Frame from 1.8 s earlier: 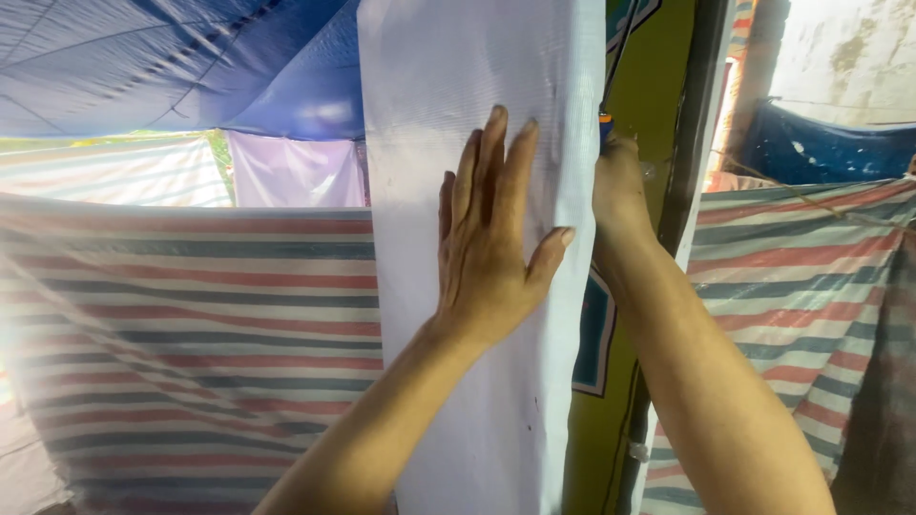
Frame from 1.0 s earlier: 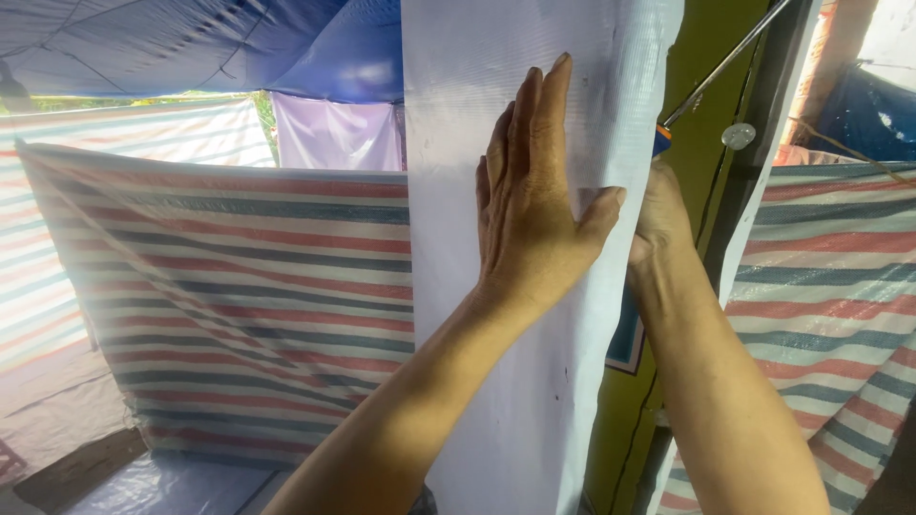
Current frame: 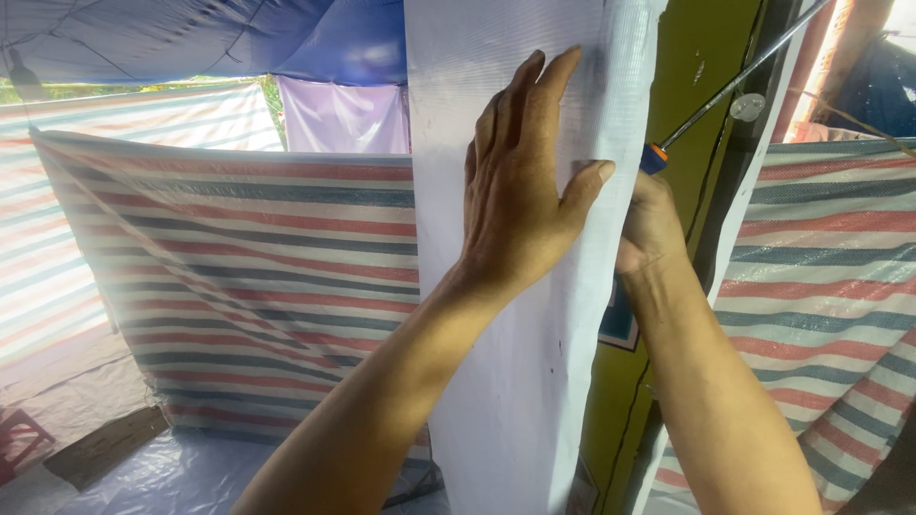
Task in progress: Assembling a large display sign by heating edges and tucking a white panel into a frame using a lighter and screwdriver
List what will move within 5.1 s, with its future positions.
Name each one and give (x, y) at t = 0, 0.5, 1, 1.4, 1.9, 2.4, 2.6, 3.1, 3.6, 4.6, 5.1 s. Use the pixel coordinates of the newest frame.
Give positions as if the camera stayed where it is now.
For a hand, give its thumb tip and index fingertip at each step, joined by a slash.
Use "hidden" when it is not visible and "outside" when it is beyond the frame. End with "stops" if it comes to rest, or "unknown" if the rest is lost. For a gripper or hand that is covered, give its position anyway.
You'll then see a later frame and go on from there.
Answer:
blue and orange screwdriver: (654, 154) (645, 163) (672, 309) (615, 379) (729, 305) (742, 101) (710, 77) (786, 98) outside outside outside
white strip with black pattern: hidden hidden (722, 152) (722, 152) (722, 152) (679, 143) (668, 142) (665, 140) (734, 48) (693, 96) hidden
white banner sheet: (518, 257) (517, 257) (526, 273) (544, 272) (553, 272) (546, 270) (545, 270) (539, 271) (530, 256) (518, 243) (514, 240)
left hand: (601, 169)/(568, 55) (586, 177)/(581, 74) (653, 142)/(650, 171) (654, 152)/(637, 159) (606, 166)/(619, 170) (597, 157)/(621, 163) (592, 155)/(622, 160) (590, 161)/(625, 165) (605, 175)/(628, 167) (604, 153)/(620, 176) (566, 153)/(602, 180)
right hand: (603, 174)/(595, 177) (604, 156)/(578, 148) (616, 282)/(618, 255) (595, 317)/(617, 296) (660, 256)/(667, 230) (661, 91)/(657, 88) (633, 94)/(661, 127) (696, 67)/(694, 92) outside/(810, 11) outside unknown

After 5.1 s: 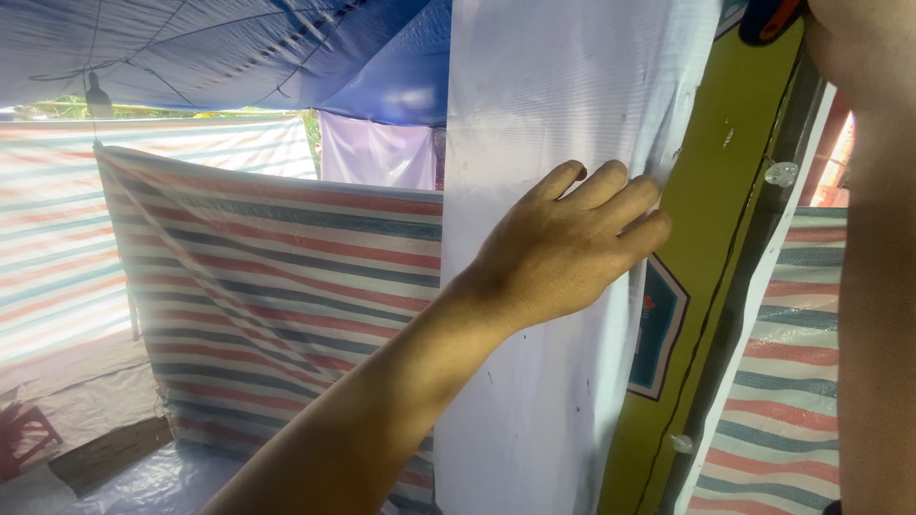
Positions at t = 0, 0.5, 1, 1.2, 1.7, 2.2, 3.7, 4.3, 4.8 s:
blue and orange screwdriver: (762, 53) (743, 92) (748, 77) (739, 80) (738, 113) (752, 209) (716, 304) (702, 278) (689, 268)
white banner sheet: (541, 279) (542, 290) (528, 291) (525, 291) (533, 292) (545, 309) (556, 318) (559, 317) (562, 311)
left hand: (596, 204)/(628, 230) (614, 196)/(628, 238) (610, 194)/(623, 240) (614, 194)/(623, 238) (616, 194)/(631, 231) (644, 220)/(636, 244) (695, 216)/(661, 247) (673, 215)/(644, 247) (673, 208)/(646, 260)

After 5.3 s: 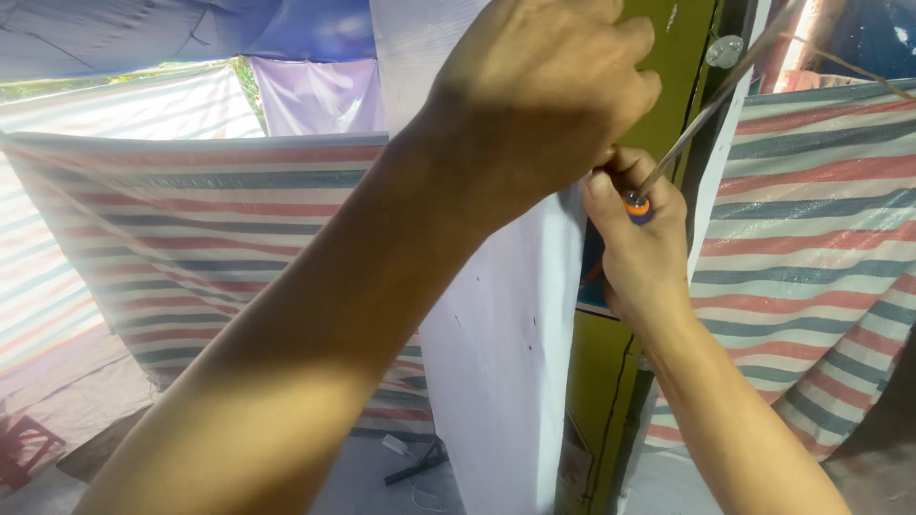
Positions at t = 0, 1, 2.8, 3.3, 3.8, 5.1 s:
blue and orange screwdriver: (637, 207) (623, 185) hidden hidden (611, 56) (629, 31)
white banner sheet: (495, 236) (490, 237) (489, 213) stops
left hand: (602, 107)/(589, 109) (573, 96)/outside (558, 54)/outside (547, 50)/outside (559, 75)/outside (575, 86)/(511, 14)
right hand: (590, 172)/(594, 164) (561, 159)/(580, 176) unknown

